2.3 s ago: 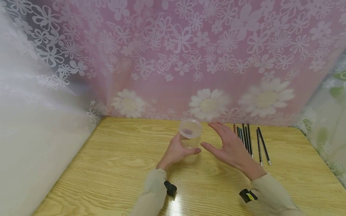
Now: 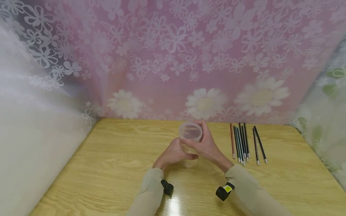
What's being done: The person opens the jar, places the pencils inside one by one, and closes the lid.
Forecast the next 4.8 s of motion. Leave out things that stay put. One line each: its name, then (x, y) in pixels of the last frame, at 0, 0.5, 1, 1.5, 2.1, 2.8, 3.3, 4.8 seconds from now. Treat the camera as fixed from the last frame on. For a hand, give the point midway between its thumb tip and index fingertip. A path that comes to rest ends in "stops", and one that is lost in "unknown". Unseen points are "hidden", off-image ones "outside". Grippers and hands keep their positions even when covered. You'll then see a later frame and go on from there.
left hand: (201, 147) (201, 147) (200, 147) (200, 147) (201, 146) (194, 144) stops

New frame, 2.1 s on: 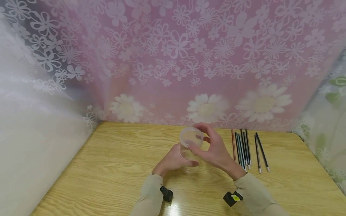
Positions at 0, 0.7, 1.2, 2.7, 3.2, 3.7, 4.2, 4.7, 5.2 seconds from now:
clear plastic jar: (190, 155) (189, 153) (189, 152) (189, 152) (190, 152) (189, 148) (187, 144) stops
round translucent lid: (191, 137) (191, 135) (192, 135) (192, 135) (194, 133) (200, 136) (207, 141) (211, 156) (212, 167)
left hand: (202, 152) (194, 150) (195, 150) (195, 150) (196, 149) (196, 147) (194, 143) stops
right hand: (195, 136) (194, 137) (197, 135) (194, 138) (198, 136) (204, 141) (210, 146) (214, 161) (215, 173)

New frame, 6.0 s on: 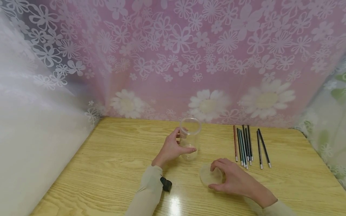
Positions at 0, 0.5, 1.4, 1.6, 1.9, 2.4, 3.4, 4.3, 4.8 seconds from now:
dark blue striped pencil: (264, 148) (264, 148) (264, 148) (264, 148) (264, 148) (264, 148) (262, 147) (269, 149) (261, 141)
right hand: (213, 179) (212, 180) (233, 153) (239, 147) (245, 143) (256, 137) (265, 132) (272, 131) (267, 122)

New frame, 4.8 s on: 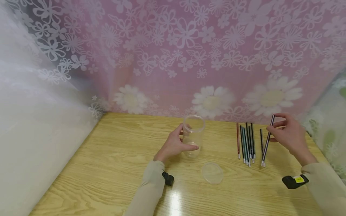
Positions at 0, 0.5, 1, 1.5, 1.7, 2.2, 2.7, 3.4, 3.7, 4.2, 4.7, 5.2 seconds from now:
dark blue striped pencil: (268, 140) (255, 127) (245, 114) (237, 103) (234, 100) (220, 100) (211, 109) (202, 122) (200, 128) (199, 134) (196, 139) (191, 139)
right hand: (272, 120) (265, 109) (261, 99) (258, 87) (254, 84) (234, 85) (221, 92) (208, 105) (205, 112) (204, 120) (202, 127) (196, 127)

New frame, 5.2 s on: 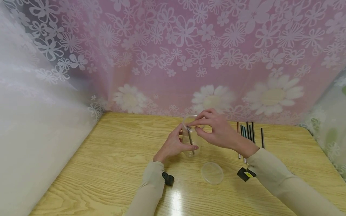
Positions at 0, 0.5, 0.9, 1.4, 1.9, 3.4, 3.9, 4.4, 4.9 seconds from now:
dark striped pencil with lettering: (263, 146) (263, 146) (263, 146) (263, 146) (263, 146) (262, 149) (260, 142) (256, 127) (257, 119)
right hand: (196, 127) (207, 117) (232, 115) (255, 118) (266, 126) (269, 130) (274, 120) (280, 111) (284, 107)

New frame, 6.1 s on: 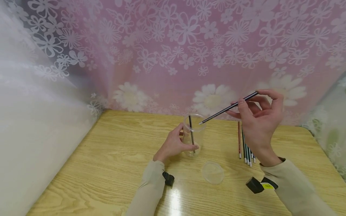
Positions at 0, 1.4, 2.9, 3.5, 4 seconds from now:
dark striped pencil with lettering: (229, 108) (203, 116) (193, 134) (191, 136) (188, 136)
right hand: (250, 96) (214, 104) (199, 120) (197, 121) (192, 120)

